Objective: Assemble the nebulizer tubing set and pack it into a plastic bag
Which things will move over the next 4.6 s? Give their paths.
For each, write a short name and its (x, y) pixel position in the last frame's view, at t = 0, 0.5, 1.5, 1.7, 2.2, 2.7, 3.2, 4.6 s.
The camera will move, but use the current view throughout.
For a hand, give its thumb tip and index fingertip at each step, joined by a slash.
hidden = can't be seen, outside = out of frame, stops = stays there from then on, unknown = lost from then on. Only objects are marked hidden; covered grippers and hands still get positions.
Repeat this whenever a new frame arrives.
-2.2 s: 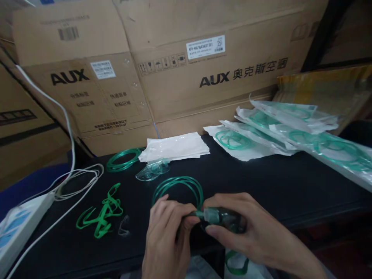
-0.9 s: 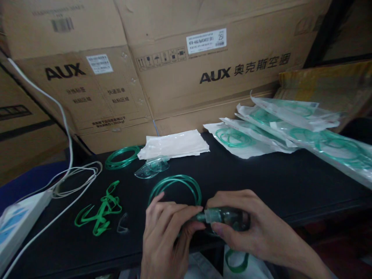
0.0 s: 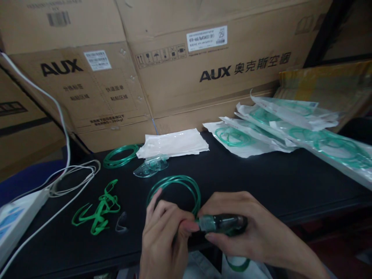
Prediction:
coiled green tubing: (174, 200) (175, 198) (174, 197) (174, 198) (172, 197) (169, 193) (196, 184) (223, 209)
clear nebulizer mask with green strap: (223, 223) (225, 216) (222, 214) (214, 197) (200, 185) (204, 182) (226, 159) (221, 156)
left hand: (185, 217)/(194, 226) (188, 216)/(192, 221) (186, 214)/(194, 214) (178, 207)/(183, 207) (180, 195)/(182, 207) (188, 207)/(190, 212) (229, 190)/(232, 181) (199, 187)/(198, 172)
right hand: (207, 238)/(202, 231) (209, 227)/(208, 224) (205, 224)/(204, 222) (204, 214)/(203, 177) (210, 205)/(209, 208) (211, 195)/(215, 210) (222, 183)/(213, 186) (231, 172)/(226, 151)

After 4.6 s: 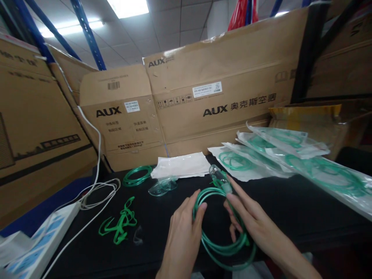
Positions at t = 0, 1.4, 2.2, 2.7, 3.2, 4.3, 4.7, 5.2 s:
coiled green tubing: (223, 226) (227, 231) (231, 222) (236, 204) (239, 200) (231, 218) (235, 208) (234, 204)
clear nebulizer mask with green strap: (220, 179) (215, 180) (226, 171) (247, 169) (250, 169) (233, 185) (233, 174) (229, 172)
white and clear plastic bag: (182, 165) (180, 164) (188, 156) (205, 169) (215, 168) (210, 162) (217, 153) (213, 154)
left hand: (203, 205)/(202, 192) (209, 167)/(205, 161) (202, 153)/(203, 147) (215, 172)/(217, 171) (222, 178)/(225, 176) (225, 181)/(225, 182) (228, 183)/(228, 184) (227, 180)/(228, 179)
right hand: (225, 192)/(225, 174) (224, 192)/(218, 180) (234, 186)/(226, 179) (248, 179)/(247, 181) (245, 181)/(254, 169) (227, 192)/(231, 181) (234, 186)/(236, 181) (234, 187)/(237, 175)

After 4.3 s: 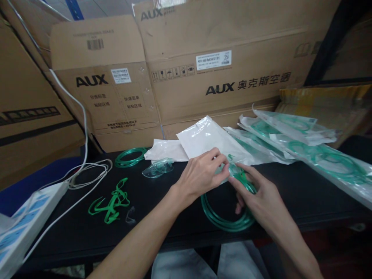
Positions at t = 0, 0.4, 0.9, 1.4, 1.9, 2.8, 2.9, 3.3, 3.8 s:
coiled green tubing: (229, 201) (235, 193) (235, 189) (241, 182) (236, 195) (239, 181) (236, 181) (234, 179) (230, 174)
clear nebulizer mask with green strap: (234, 169) (237, 158) (232, 156) (235, 152) (225, 153) (227, 154) (225, 157) (220, 156) hidden
white and clear plastic bag: (210, 144) (219, 135) (214, 136) (220, 141) (209, 143) (215, 146) (213, 151) (207, 150) (200, 155)
left hand: (227, 165)/(226, 166) (229, 167)/(229, 168) (229, 163)/(229, 163) (215, 169)/(220, 161) (229, 171)/(239, 169) (228, 164)/(233, 162) (226, 162)/(230, 162) (221, 161)/(230, 155) (218, 162)/(225, 155)
right hand: (227, 176)/(231, 165) (237, 171)/(239, 165) (237, 171)/(239, 159) (247, 165)/(248, 154) (235, 172)/(233, 161) (235, 174)/(227, 166) (231, 176)/(224, 168) (227, 176)/(230, 168) (231, 173)/(236, 160)

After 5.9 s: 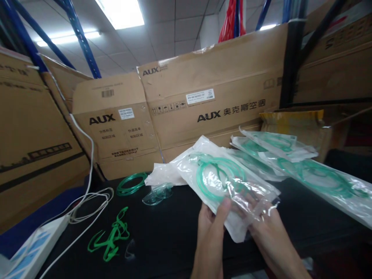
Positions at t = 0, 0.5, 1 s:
coiled green tubing: (219, 179) (188, 181) (211, 186)
clear nebulizer mask with green strap: (201, 161) (170, 164) (195, 169)
white and clear plastic bag: (224, 184) (187, 183) (216, 193)
left hand: (226, 195)/(220, 187) (202, 194)/(192, 183) (203, 191)/(209, 196)
right hand: (230, 199)/(234, 177) (241, 186)/(235, 181) (245, 185)/(235, 179)

